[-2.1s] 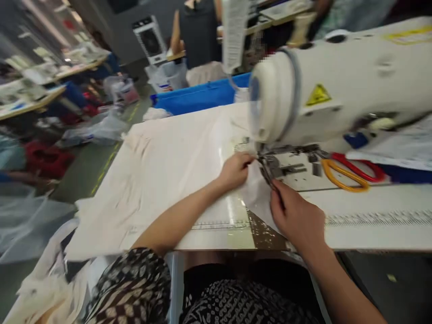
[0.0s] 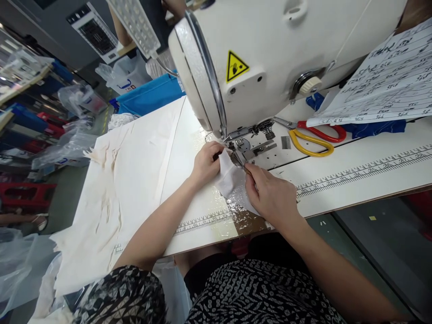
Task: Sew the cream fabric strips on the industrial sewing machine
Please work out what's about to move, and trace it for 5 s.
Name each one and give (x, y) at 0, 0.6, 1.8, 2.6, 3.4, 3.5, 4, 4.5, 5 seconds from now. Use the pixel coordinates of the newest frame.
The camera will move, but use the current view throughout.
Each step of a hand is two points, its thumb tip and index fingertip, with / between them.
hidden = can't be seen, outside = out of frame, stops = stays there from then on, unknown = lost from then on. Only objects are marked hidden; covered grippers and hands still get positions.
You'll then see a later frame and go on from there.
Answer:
wooden-handled awl: (245, 168) (245, 169) (244, 168) (273, 217) (270, 209) (270, 207) (264, 202) (255, 189) (256, 190)
sheer cream fabric piece: (231, 177) (231, 177) (231, 178) (247, 198) (250, 199) (251, 197) (247, 189) (242, 179) (238, 177)
left hand: (227, 152)/(228, 154) (227, 151)/(227, 156) (228, 150)/(225, 155) (232, 171)/(238, 159) (237, 178)/(240, 160) (237, 179)/(240, 161) (243, 186)/(244, 166) (238, 178)/(240, 162) (230, 170)/(237, 159)
right hand: (250, 175)/(246, 164) (250, 174)/(246, 165) (249, 174)/(245, 163) (281, 226)/(272, 219) (278, 215)/(268, 205) (277, 213)/(268, 203) (271, 208)/(262, 198) (262, 196)/(253, 189) (257, 196)/(252, 192)

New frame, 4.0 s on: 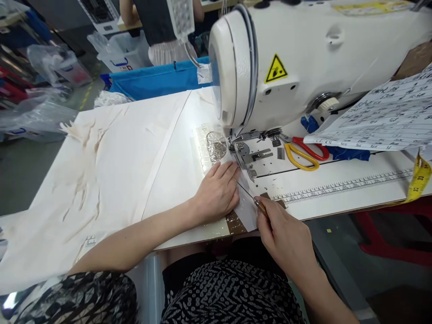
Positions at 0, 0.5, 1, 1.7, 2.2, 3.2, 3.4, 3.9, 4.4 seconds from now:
wooden-handled awl: (257, 204) (251, 192) (250, 193) (279, 197) (280, 197) (247, 192) (245, 189) stops
sheer cream fabric piece: (242, 191) (237, 180) (233, 178) (224, 158) (219, 151) (215, 144) (215, 143) (214, 140) (210, 135)
left hand: (239, 187)/(241, 169) (234, 179)/(237, 164) (227, 170)/(235, 161) (238, 184)/(240, 168) (239, 186)/(241, 169) (234, 173)/(236, 161) (233, 172)/(236, 161) (231, 171)/(235, 158) (227, 162)/(230, 156)
right hand: (263, 210)/(256, 200) (257, 198)/(248, 191) (251, 198)/(246, 194) (276, 203)/(271, 197) (277, 203)/(272, 196) (242, 190)/(237, 183) (240, 186)/(236, 180) (240, 183)/(238, 175) (243, 200)/(234, 190)

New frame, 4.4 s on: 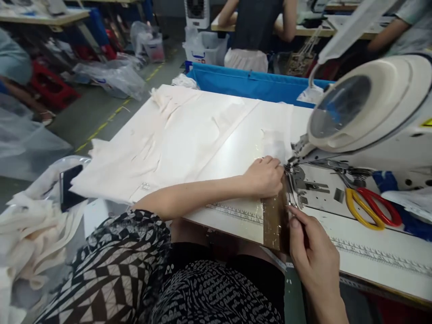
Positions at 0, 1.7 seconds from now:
wooden-handled awl: (295, 209) (265, 193)
left hand: (278, 176)/(279, 171) (155, 149)/(159, 151)
right hand: (291, 218)/(282, 205) (252, 197)/(246, 181)

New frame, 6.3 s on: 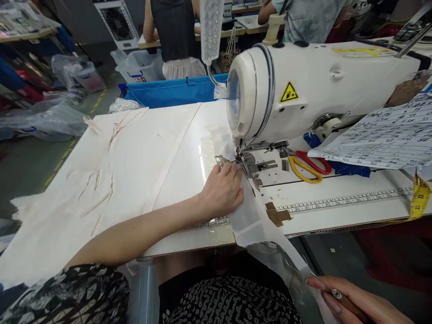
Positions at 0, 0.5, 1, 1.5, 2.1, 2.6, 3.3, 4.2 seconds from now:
wooden-handled awl: hidden (314, 287) (320, 282) (305, 260) (286, 234) (271, 237) (279, 242) (282, 244)
sheer cream fabric piece: (257, 221) (253, 220) (261, 216) (257, 204) (253, 195) (250, 207) (251, 202) (249, 195)

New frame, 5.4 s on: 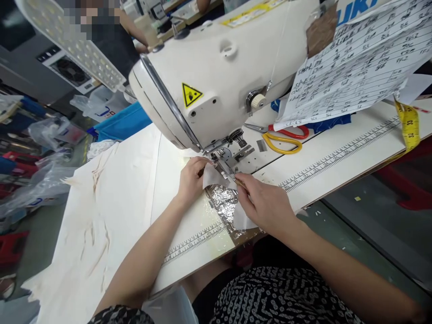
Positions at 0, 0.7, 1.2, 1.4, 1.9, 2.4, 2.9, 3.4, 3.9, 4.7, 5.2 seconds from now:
wooden-handled awl: (237, 181) (230, 177) (229, 176) (229, 176) (229, 176) (247, 208) (284, 248) (286, 232) (276, 233) (257, 208) (247, 196)
sheer cream fabric piece: (217, 180) (219, 180) (217, 180) (217, 180) (216, 180) (235, 190) (248, 207) (251, 207) (249, 209) (240, 210) (233, 204)
left hand: (212, 166)/(214, 169) (211, 168)/(212, 166) (211, 167)/(211, 167) (211, 167)/(212, 166) (212, 164)/(210, 168) (210, 172)/(220, 172) (215, 181)/(223, 169) (213, 180)/(222, 167) (214, 181)/(224, 168) (210, 176)/(222, 170) (211, 175)/(220, 168)
right hand: (241, 187)/(237, 179) (234, 183)/(230, 176) (236, 184)/(231, 176) (235, 184)/(231, 176) (235, 184)/(231, 176) (254, 204)/(244, 202) (281, 252)/(268, 247) (276, 241)/(269, 240) (266, 240)/(258, 235) (253, 217)/(245, 213) (243, 205)/(236, 199)

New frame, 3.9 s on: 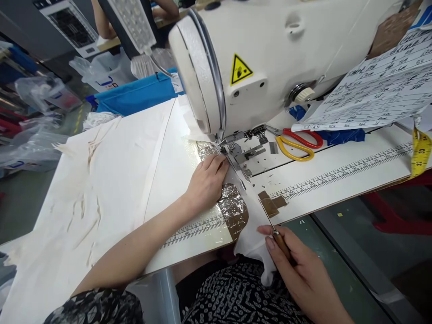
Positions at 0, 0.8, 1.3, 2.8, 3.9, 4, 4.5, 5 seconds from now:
wooden-handled awl: (276, 234) (262, 207) (253, 194) (253, 191) (237, 172) stops
sheer cream fabric piece: (251, 207) (243, 207) (236, 200) (231, 191) (225, 183) (225, 184) (223, 183) (223, 180)
left hand: (219, 174)/(231, 163) (217, 168)/(229, 164) (217, 167)/(227, 162) (219, 156)/(224, 158) (220, 157)/(222, 160) (221, 157)/(222, 160) (220, 155)/(220, 160) (219, 155)/(218, 159)
right hand: (266, 239)/(256, 233) (257, 215)/(248, 210) (248, 202)/(240, 195) (250, 198)/(249, 185) (240, 178)/(237, 169) stops

